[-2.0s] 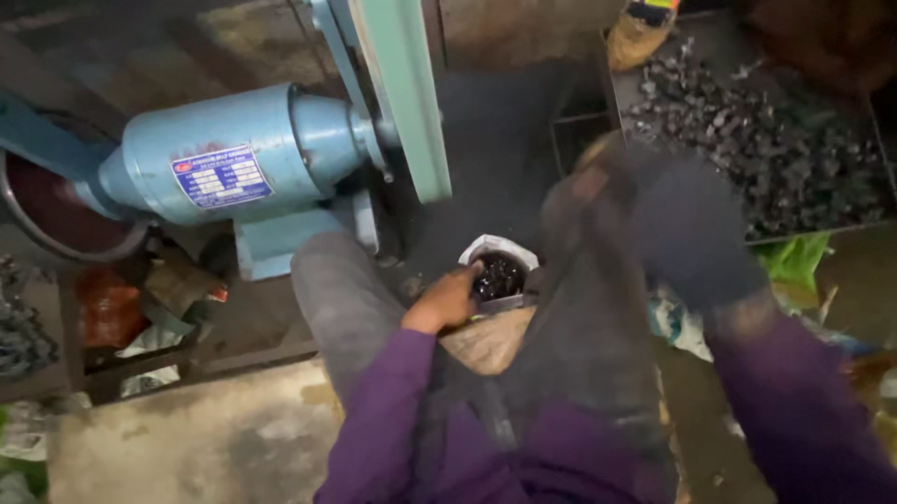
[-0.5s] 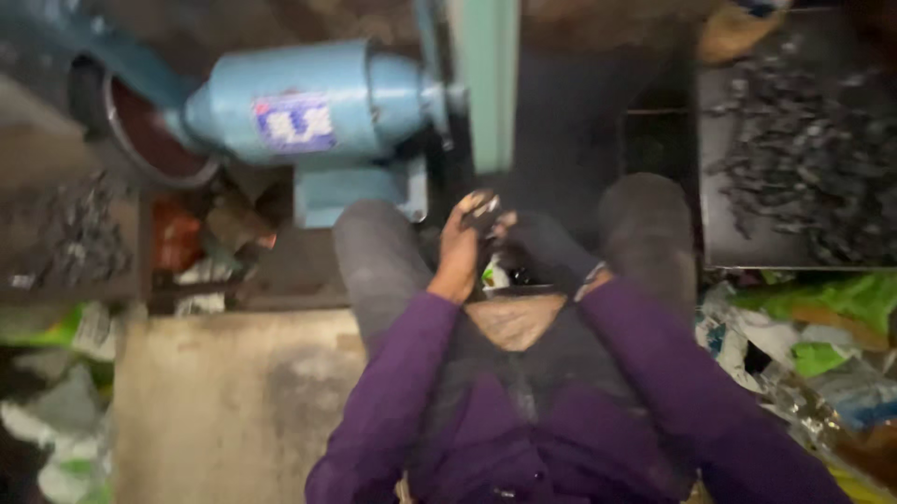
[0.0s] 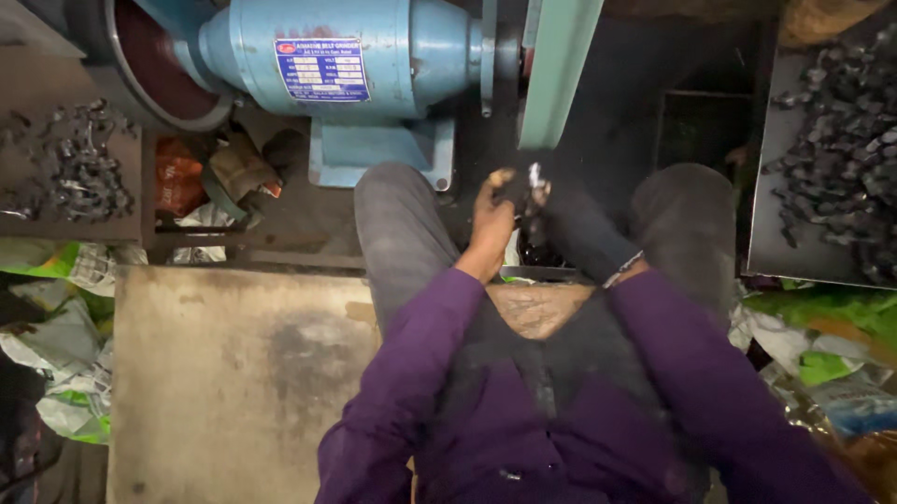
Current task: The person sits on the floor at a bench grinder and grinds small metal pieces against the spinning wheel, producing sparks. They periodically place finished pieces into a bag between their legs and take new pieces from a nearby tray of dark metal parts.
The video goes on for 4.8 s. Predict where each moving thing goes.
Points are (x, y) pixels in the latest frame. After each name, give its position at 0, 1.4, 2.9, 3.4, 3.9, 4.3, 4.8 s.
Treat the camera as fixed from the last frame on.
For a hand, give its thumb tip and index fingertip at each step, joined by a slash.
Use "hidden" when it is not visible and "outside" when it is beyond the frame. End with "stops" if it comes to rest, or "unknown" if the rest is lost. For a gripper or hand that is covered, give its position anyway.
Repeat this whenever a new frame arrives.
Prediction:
small dark metal piece: (535, 182) (538, 192) (536, 200) (588, 182) (602, 223) hidden hidden
left hand: (511, 208)/(517, 176) (520, 201)/(527, 180) (510, 204)/(524, 184) (560, 220)/(574, 181) (547, 299)/(586, 249) (541, 269)/(572, 231) (526, 205)/(524, 186)
right hand: (533, 191)/(528, 205) (551, 198)/(556, 182) (532, 208)/(542, 190) (597, 192)/(600, 173) (602, 209)/(608, 191) (779, 154)/(787, 138) (526, 225)/(521, 236)

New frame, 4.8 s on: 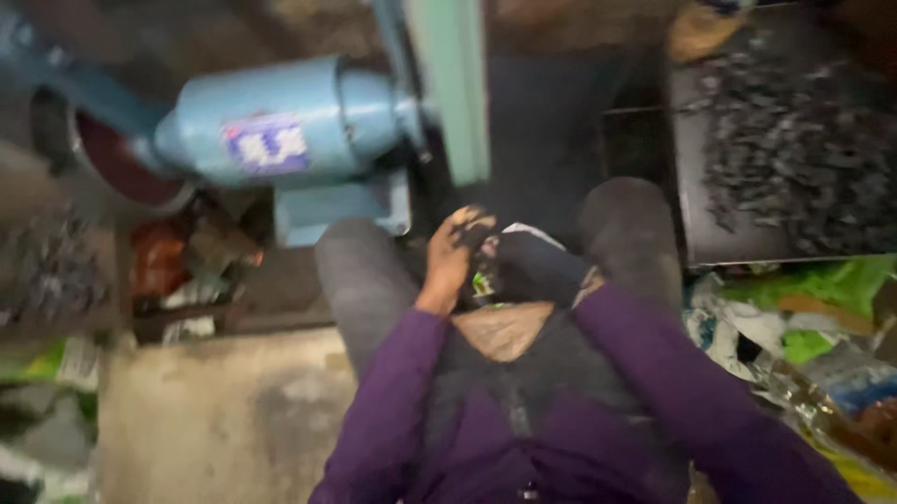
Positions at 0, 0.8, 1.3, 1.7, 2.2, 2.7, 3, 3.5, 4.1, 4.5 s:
small dark metal piece: (484, 235) (485, 211) (489, 208) (486, 218) (491, 211) (483, 210) (490, 213) hidden hidden hidden
small dark metal piece: hidden hidden hidden hidden hidden hidden hidden hidden (486, 220) (486, 195)
left hand: (481, 229)/(476, 212) (480, 217)/(490, 199) (476, 206)/(495, 200) (473, 227)/(476, 203) (480, 239)/(485, 202) (475, 211)/(486, 205) (478, 222)/(485, 202) (518, 290)/(537, 268) (483, 228)/(480, 202) (478, 231)/(485, 211)
right hand: (483, 247)/(481, 259) (489, 232)/(489, 219) (495, 207)/(488, 214) (495, 206)/(485, 214) (491, 234)/(485, 226) (473, 227)/(474, 246) (493, 199)/(488, 203) (667, 127)/(671, 108) (501, 225)/(500, 228) (491, 209)/(484, 217)

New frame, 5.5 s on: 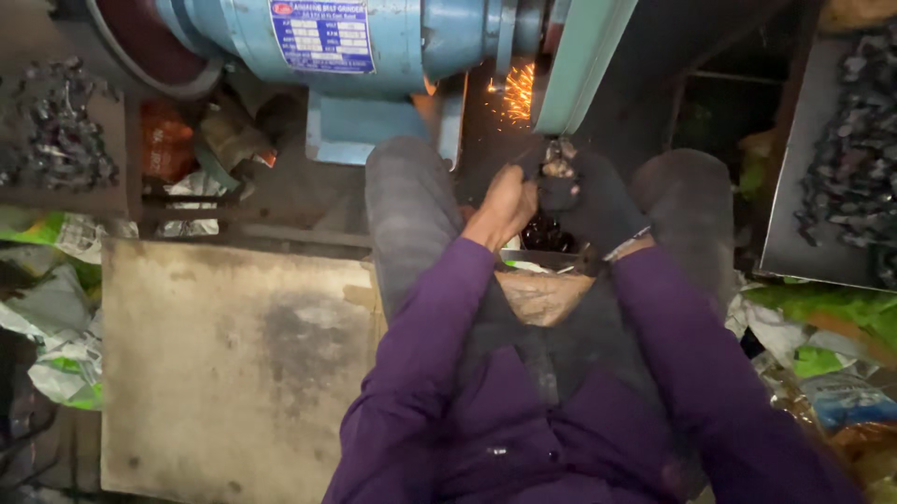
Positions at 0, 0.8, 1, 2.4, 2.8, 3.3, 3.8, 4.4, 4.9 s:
small dark metal piece: (558, 151) (579, 139) (560, 155) hidden hidden hidden hidden hidden hidden
small dark metal piece: hidden hidden hidden hidden hidden (537, 190) (553, 151) (551, 161) (553, 161)
left hand: (536, 163)/(557, 146) (561, 172)/(571, 142) (546, 177)/(563, 152) (570, 272)/(610, 239) (575, 250)/(613, 221) (533, 181)/(531, 166) (530, 183)/(547, 166) (541, 167)/(564, 154) (531, 179)/(546, 157)
right hand: (565, 142)/(560, 155) (590, 137)/(574, 143) (568, 175)/(563, 168) (740, 123)/(757, 117) (811, 116)/(826, 110) (543, 208)/(531, 219) (555, 154)/(550, 161) (563, 171)/(554, 177) (564, 175)/(568, 164)

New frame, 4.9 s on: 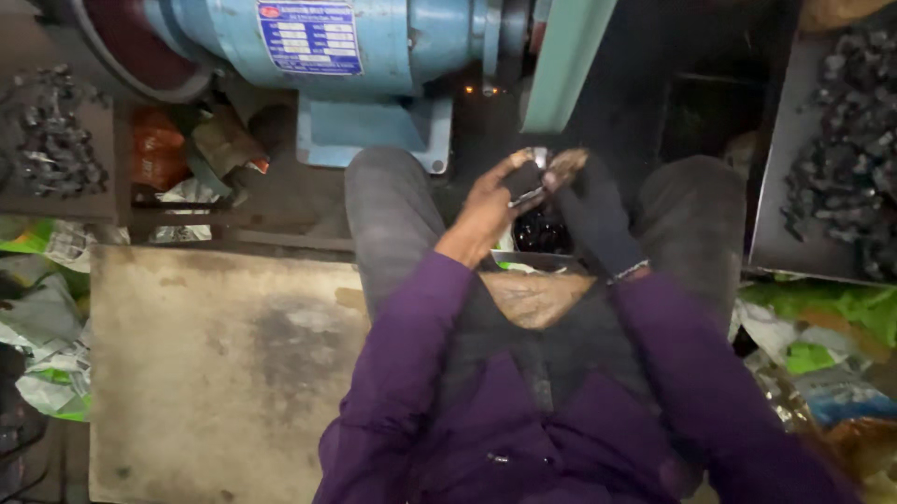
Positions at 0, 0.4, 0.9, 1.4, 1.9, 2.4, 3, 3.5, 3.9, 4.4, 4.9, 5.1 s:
small dark metal piece: (541, 161) (561, 141) (544, 147) (536, 180) (584, 161) hidden hidden hidden hidden hidden hidden hidden
small dark metal piece: hidden hidden hidden hidden hidden hidden hidden hidden (718, 99) (528, 183) (548, 151) (546, 155)
left hand: (521, 180)/(535, 158) (546, 181)/(554, 148) (529, 172)/(540, 152) (516, 173)/(532, 161) (548, 202)/(568, 172) (528, 260)/(543, 225) (519, 267)/(536, 228) (526, 263)/(543, 228) (540, 217)/(561, 192) (519, 183)/(521, 156) (525, 191)/(533, 161) (528, 173)/(538, 150)
right hand: (552, 174)/(556, 164) (576, 140)/(559, 143) (540, 179)/(531, 183) (540, 190)/(542, 183) (602, 141)/(596, 147) (811, 36)/outside (859, 27)/outside outside (756, 86)/(744, 86) (538, 201)/(536, 205) (552, 168)/(543, 168) (548, 174)/(548, 165)

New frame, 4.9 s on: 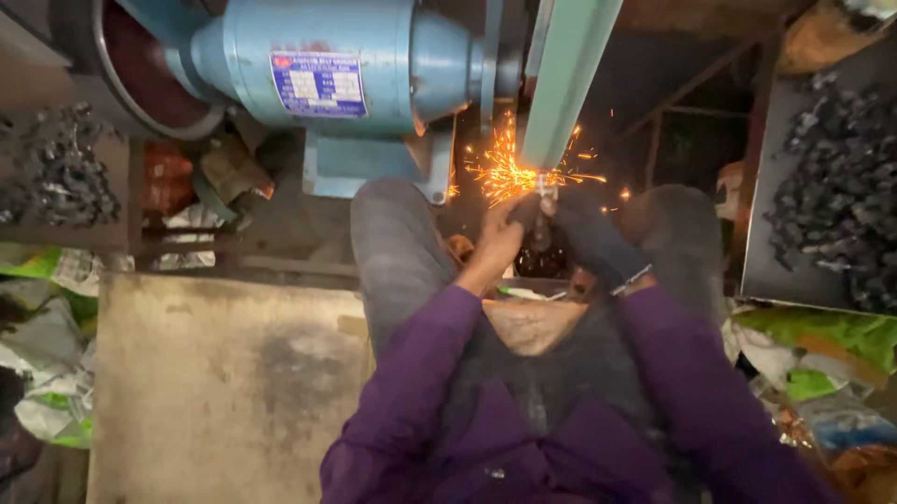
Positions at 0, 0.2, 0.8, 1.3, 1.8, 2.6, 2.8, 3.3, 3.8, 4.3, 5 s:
small dark metal piece: (542, 185) (540, 190) (543, 190) (553, 176) (533, 179) (558, 170) (565, 185) hidden hidden hidden hidden
small dark metal piece: hidden hidden hidden hidden hidden hidden hidden hidden hidden (522, 230) (537, 181)
left hand: (521, 222)/(528, 193) (523, 206)/(533, 184) (526, 202)/(539, 187) (541, 205)/(553, 179) (522, 202)/(533, 187) (531, 205)/(544, 174) (544, 217)/(558, 193) (536, 279)/(560, 239) (531, 260)/(544, 230) (514, 225)/(522, 205) (517, 206)/(531, 190)
right hand: (546, 202)/(537, 202) (542, 209)/(542, 200) (549, 207)/(538, 211) (568, 172)/(554, 178) (531, 204)/(522, 212) (569, 164)/(558, 168) (590, 177)/(581, 179) (771, 125)/(806, 117) (796, 115)/(816, 107) (538, 243)/(527, 234) (540, 184)/(532, 193)

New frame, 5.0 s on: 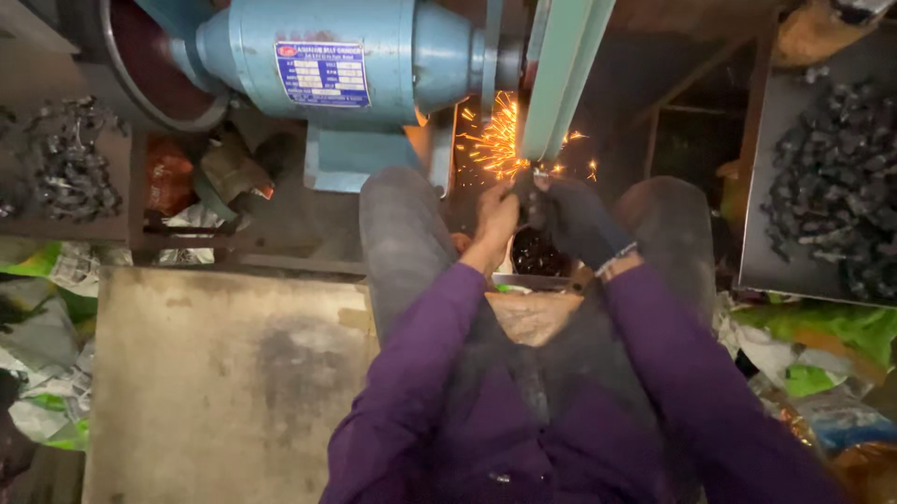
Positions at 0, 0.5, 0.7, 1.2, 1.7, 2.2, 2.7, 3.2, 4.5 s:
small dark metal piece: (537, 175) (534, 194) (537, 176) (528, 210) (551, 169) (534, 178) (548, 174) hidden hidden
left hand: (517, 201)/(531, 186) (528, 190)/(548, 184) (520, 186)/(542, 179) (518, 200)/(523, 188) (537, 191)/(549, 167) (514, 192)/(520, 189) (522, 197)/(538, 169) (562, 305)/(604, 277) (521, 222)/(538, 186)
right hand: (540, 176)/(532, 186) (543, 198)/(529, 204) (548, 174)/(543, 181) (536, 213)/(527, 204) (549, 192)/(557, 187) (527, 197)/(521, 205) (558, 168)/(548, 167) (752, 144)/(778, 130) (542, 195)/(532, 198)

